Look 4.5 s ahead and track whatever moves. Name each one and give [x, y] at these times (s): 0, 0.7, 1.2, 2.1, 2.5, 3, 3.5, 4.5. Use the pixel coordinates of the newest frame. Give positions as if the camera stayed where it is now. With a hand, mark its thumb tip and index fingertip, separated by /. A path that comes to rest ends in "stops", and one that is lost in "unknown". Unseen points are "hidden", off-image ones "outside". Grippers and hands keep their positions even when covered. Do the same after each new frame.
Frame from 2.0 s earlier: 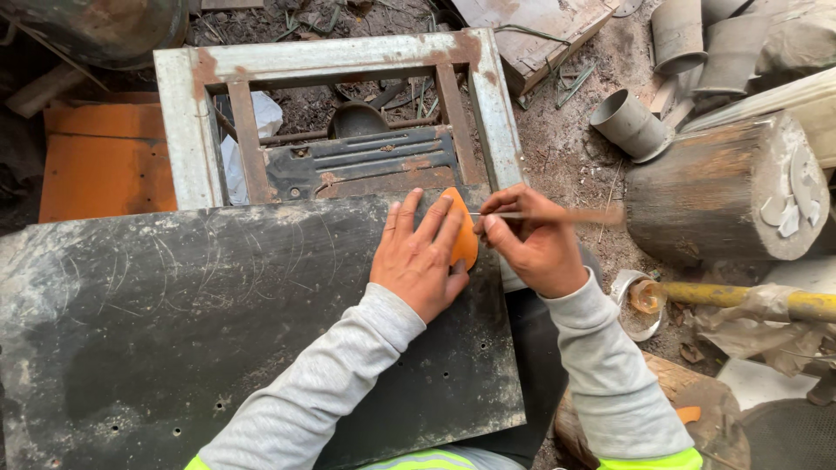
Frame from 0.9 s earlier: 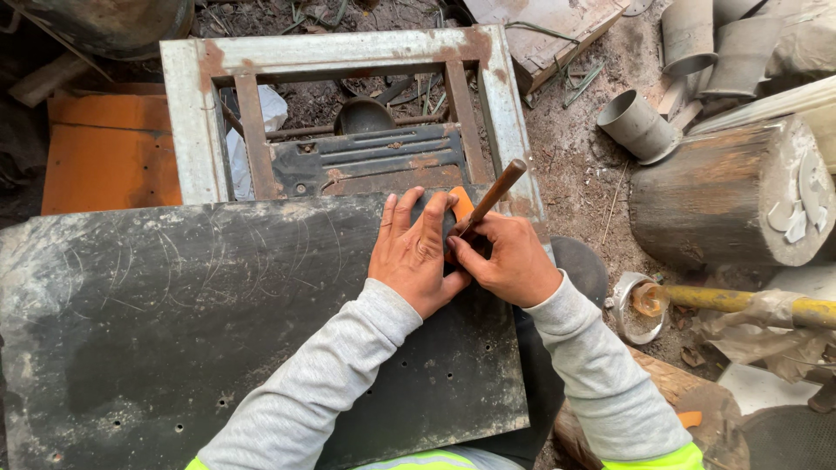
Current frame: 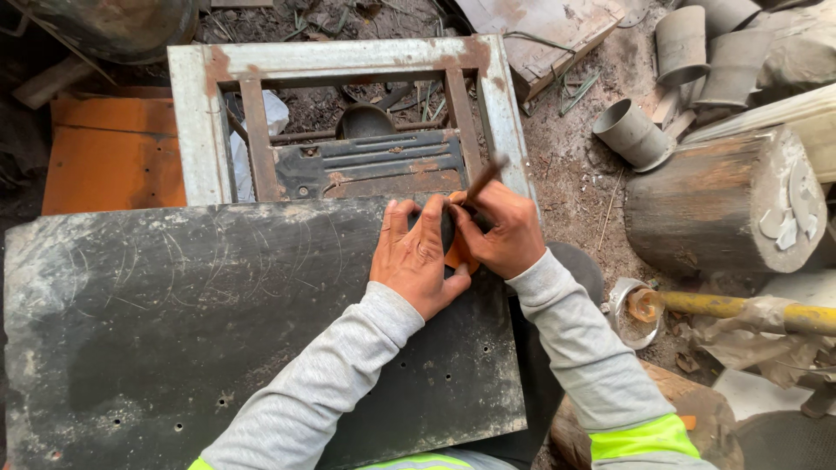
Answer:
curved orange template piece: [456, 248] [464, 237] [469, 235] [467, 232] [401, 231] [104, 354] [40, 381] [232, 379]
wooden-handled scriber: [478, 187] [583, 267] [511, 319] [673, 351] [631, 351] [542, 390] [535, 394] [686, 268]
dark scratched sheet with holes: [259, 339] [259, 339] [259, 339] [259, 339] [259, 339] [255, 329] [251, 331] [451, 275]
left hand: [465, 272]/[441, 196] [462, 266]/[465, 221] [453, 253]/[467, 223] [459, 251]/[466, 219] [392, 277]/[399, 238] [80, 318]/[93, 308] [37, 357]/[53, 358] [185, 356]/[208, 349]
right hand: [459, 209]/[457, 198] [547, 239]/[536, 225] [483, 296]/[480, 286] [616, 311]/[613, 308] [593, 315]/[587, 307] [515, 355]/[511, 352] [506, 360]/[503, 359] [682, 237]/[681, 249]

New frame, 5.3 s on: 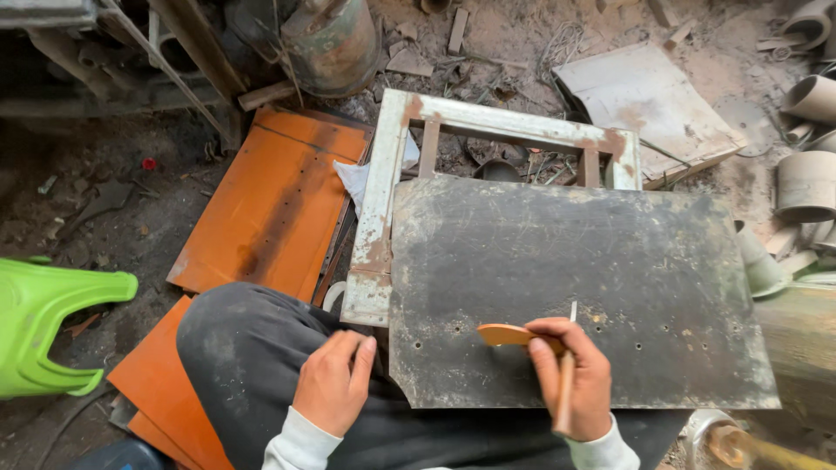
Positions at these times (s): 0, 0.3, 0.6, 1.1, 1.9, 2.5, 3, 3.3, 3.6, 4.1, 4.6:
curved orange template piece: [513, 336] [556, 342] [547, 350] [432, 309] [424, 312] [416, 310] stops
wooden-handled scriber: [567, 373] [614, 382] [610, 388] [491, 322] [443, 366] [435, 361] stops
left hand: [376, 339]/[374, 340] [415, 401]/[412, 401] [401, 391]/[393, 390] [387, 263]/[388, 257] [394, 283]/[393, 274] [397, 286]/[390, 284] [393, 277]/[386, 275] [397, 279]/[387, 278] [389, 277]/[384, 277] [391, 289]/[387, 283] [391, 289]/[387, 283]
right hand: [535, 341]/[532, 327] [580, 345]/[578, 333] [571, 352]/[567, 340] [468, 310]/[467, 288] [424, 363]/[418, 323] [419, 356]/[411, 320] [419, 355]/[410, 319] [409, 356]/[409, 320] stops

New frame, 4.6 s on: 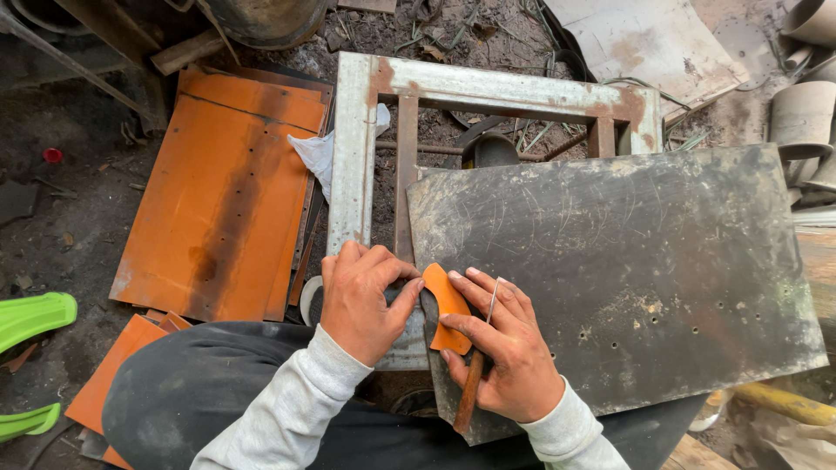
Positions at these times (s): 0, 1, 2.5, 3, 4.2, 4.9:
wooden-handled scriber: [477, 363] [479, 359] [473, 359] [472, 360] [555, 304] [507, 283]
left hand: [421, 285]/[415, 279] [424, 286]/[416, 282] [418, 289]/[415, 283] [401, 286]/[410, 274] [436, 347]/[439, 296] [434, 360]/[433, 317]
right hand: [446, 354]/[445, 320] [448, 353]/[448, 318] [443, 352]/[443, 319] [442, 351]/[443, 322] [510, 285]/[480, 277] [467, 273]/[451, 269]

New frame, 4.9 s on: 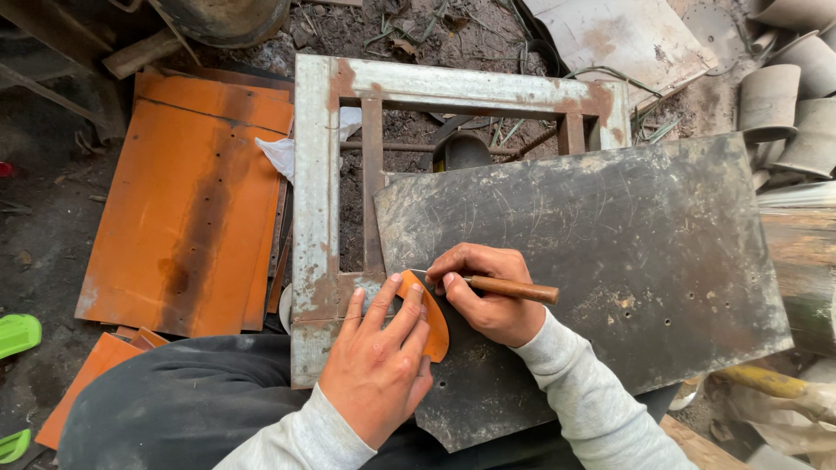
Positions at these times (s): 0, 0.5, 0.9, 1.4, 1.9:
curved orange template piece: [431, 316] [440, 304] stops
wooden-handled scriber: [490, 285] [496, 285] [518, 380] [510, 393] [506, 393]
left hand: [422, 364]/[419, 321] [431, 347]/[429, 298] [439, 335]/[436, 286] [436, 325]/[443, 303] [436, 334]/[444, 306]
right hand: [450, 276]/[435, 273] [465, 273]/[448, 274] [490, 345]/[479, 338] [478, 368]/[467, 359] [466, 368]/[455, 361]

